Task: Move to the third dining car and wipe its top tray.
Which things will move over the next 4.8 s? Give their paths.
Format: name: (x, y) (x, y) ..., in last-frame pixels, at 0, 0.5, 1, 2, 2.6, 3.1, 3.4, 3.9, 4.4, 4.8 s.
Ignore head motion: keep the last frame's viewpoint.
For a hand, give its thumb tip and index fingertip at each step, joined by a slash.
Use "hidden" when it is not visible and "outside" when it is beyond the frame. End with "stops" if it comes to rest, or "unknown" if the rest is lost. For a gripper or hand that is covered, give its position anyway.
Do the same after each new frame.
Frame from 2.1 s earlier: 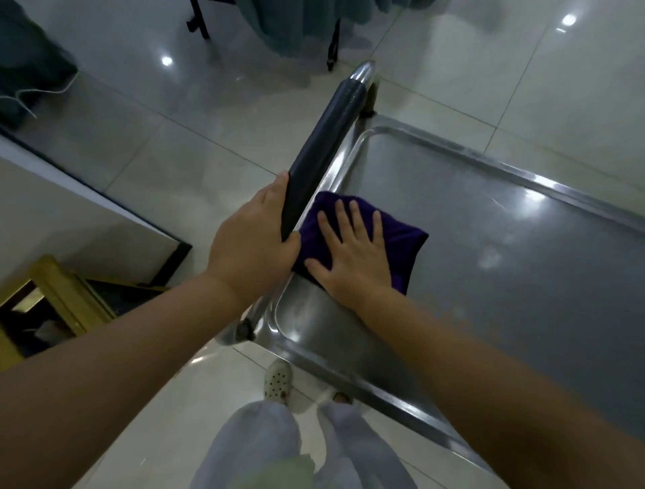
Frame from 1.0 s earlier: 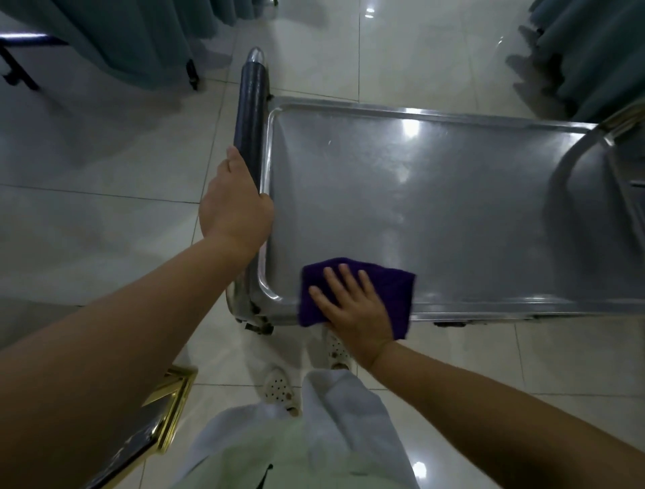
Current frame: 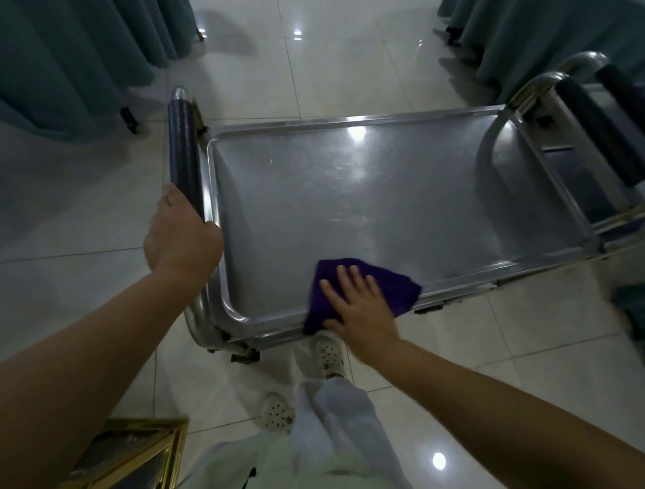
purple cleaning cloth: (358, 293) (344, 254) (358, 240) (364, 188) (316, 163) (316, 155) (235, 158) (356, 131) (247, 135) (320, 128)
left hand: (209, 222)/(174, 186) (211, 220)/(178, 184) (209, 217)/(174, 181) (215, 179)/(183, 133) (209, 181)/(185, 139) (206, 194)/(183, 148) (206, 190)/(183, 147) (201, 192)/(182, 148) (200, 187)/(194, 143) (307, 175)/(302, 140)
right hand: (325, 317)/(327, 282) (308, 256)/(308, 228) (325, 227)/(342, 203) (333, 176)/(351, 156) (287, 167)/(290, 143) (284, 149)/(299, 128) (200, 168)/(196, 144) (329, 130)/(337, 108) (216, 135)/(213, 111) (293, 118)/(295, 112)

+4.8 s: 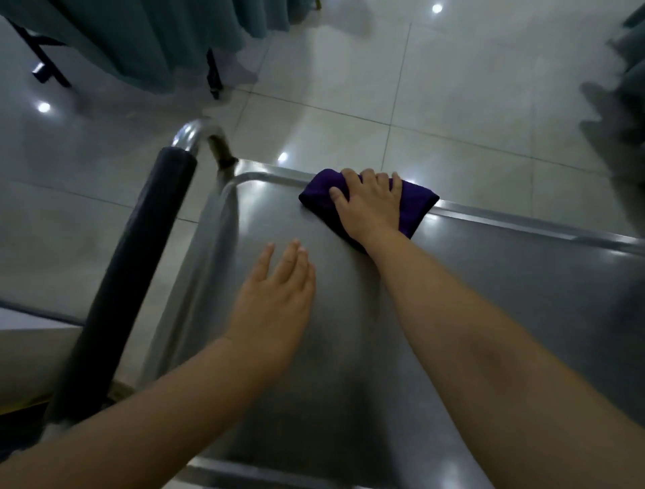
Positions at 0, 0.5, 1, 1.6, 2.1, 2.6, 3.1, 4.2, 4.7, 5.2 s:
purple cleaning cloth: (369, 207) (570, 246) outside (447, 244) (541, 268) outside (444, 279) outside (435, 330) (460, 376)
left hand: (303, 304)/(317, 250) (486, 363)/(476, 290) (503, 356)/(490, 283) (429, 419)/(415, 344) (437, 419)/(426, 345) (440, 424)/(426, 346) (416, 459)/(397, 385) (431, 464)/(414, 396) outside/(342, 463) outside/(356, 470)
right hand: (334, 188)/(345, 174) (540, 225)/(540, 213) outside (410, 239)/(426, 204) (498, 267)/(512, 230) (644, 326)/outside (401, 270)/(435, 235) (637, 369)/outside (389, 318)/(427, 282) (413, 394)/(422, 336)

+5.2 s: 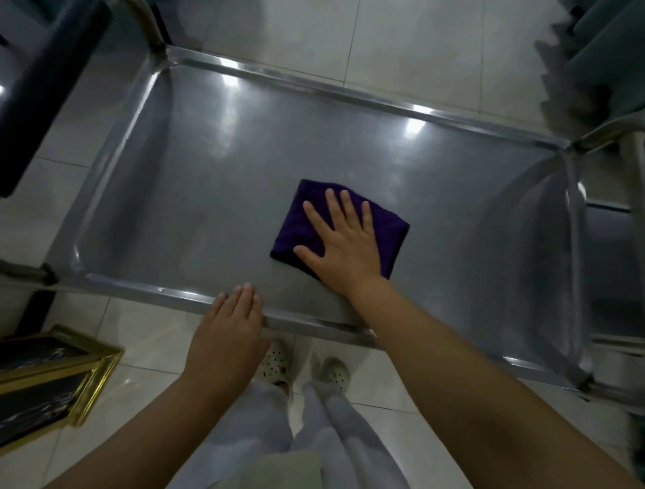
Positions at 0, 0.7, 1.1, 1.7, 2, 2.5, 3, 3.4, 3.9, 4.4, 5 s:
purple cleaning cloth: (341, 232) (541, 301) (380, 261) (337, 273) (495, 299) (458, 338) (213, 287) (277, 301) (476, 353) (551, 376) (565, 268)
left hand: (256, 361)/(249, 312) (284, 353)/(277, 328) (229, 369)/(232, 325) (223, 370)/(219, 321) (268, 372)/(255, 327) (244, 371)/(249, 326) (97, 382)/(100, 346) (170, 391)/(174, 351) (318, 385)/(340, 342) (431, 363)/(441, 298) (444, 341)/(425, 279)
right hand: (298, 246)/(309, 202) (503, 270)/(545, 256) (340, 237)/(383, 216) (293, 287)/(305, 239) (454, 291)/(478, 255) (420, 314)/(462, 295) (169, 317)/(169, 268) (257, 326)/(234, 292) (450, 368)/(441, 334) (504, 391)/(528, 355) (538, 250)/(576, 229)

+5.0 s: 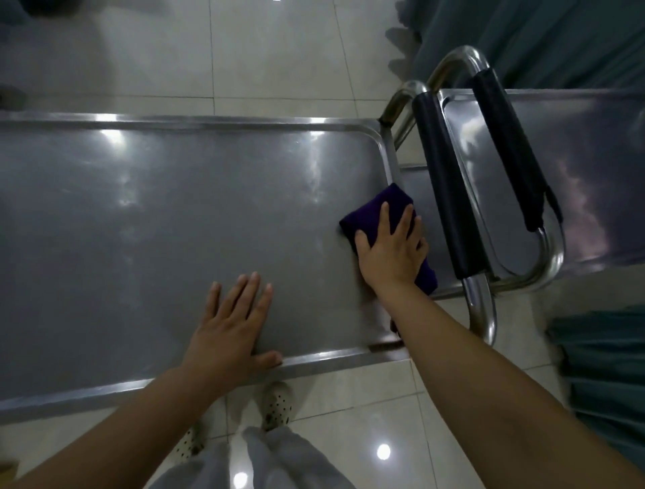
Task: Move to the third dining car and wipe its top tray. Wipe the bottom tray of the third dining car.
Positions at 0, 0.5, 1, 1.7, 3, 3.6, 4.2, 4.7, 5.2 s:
purple cleaning cloth: (389, 242) (359, 145) (218, 124) outside outside (76, 380) (44, 394) (312, 383) (399, 407)
left hand: (280, 356)/(260, 294) (204, 235)/(183, 176) (117, 206)/(118, 162) outside outside outside outside outside/(44, 439) (338, 457)/(335, 415)
right hand: (360, 232)/(389, 202) (321, 146)/(343, 116) (173, 116)/(195, 112) outside outside (111, 430)/(8, 423) (67, 440)/outside (327, 438)/(258, 381) (392, 429)/(375, 406)

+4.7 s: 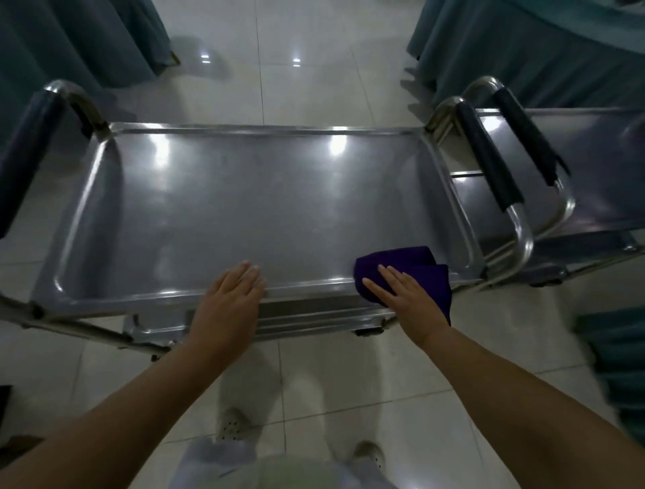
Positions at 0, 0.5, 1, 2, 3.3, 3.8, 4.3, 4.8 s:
purple cleaning cloth: (403, 281) (464, 308) (417, 314) (394, 299) (365, 244) (343, 300) (332, 249) (321, 286)
left hand: (243, 327)/(252, 289) (426, 334)/(420, 309) (351, 332)/(351, 317) (329, 310)/(317, 296) (309, 324)/(306, 311) (308, 325)/(305, 317) (295, 328)/(288, 317) (295, 327)/(286, 322)
right hand: (415, 326)/(366, 278) (460, 329)/(448, 303) (413, 325)/(424, 304) (378, 297)/(384, 279) (346, 244)/(345, 229) (333, 311)/(320, 292) (315, 255)/(309, 240) (307, 296)/(297, 281)

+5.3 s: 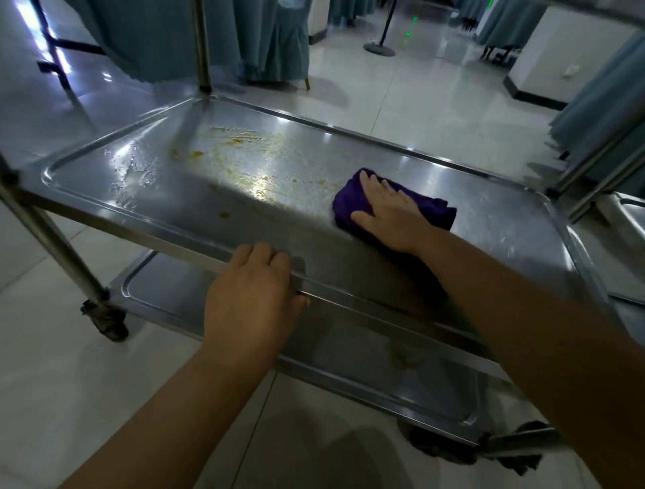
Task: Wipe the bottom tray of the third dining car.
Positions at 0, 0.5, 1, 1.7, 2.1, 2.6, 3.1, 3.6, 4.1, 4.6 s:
purple cleaning cloth: (392, 208) (373, 219) (341, 224) (330, 177) (279, 243) (283, 172) (219, 201) (264, 161) (213, 166) (164, 173)
left hand: (298, 310)/(280, 285) (287, 305)/(279, 282) (261, 284)/(254, 270) (252, 284)/(253, 271) (106, 220)/(120, 209) (87, 222)/(87, 210) (74, 206)/(86, 204) (75, 209)/(92, 205) (42, 196)/(56, 186) (44, 195)/(55, 186)
right hand: (352, 212)/(360, 174) (335, 225)/(322, 199) (299, 236)/(282, 207) (292, 178)/(289, 160) (246, 243)/(229, 211) (247, 169)/(252, 152) (190, 203)/(185, 179) (226, 155)/(233, 139) (176, 166)/(174, 146) (125, 177)/(117, 151)

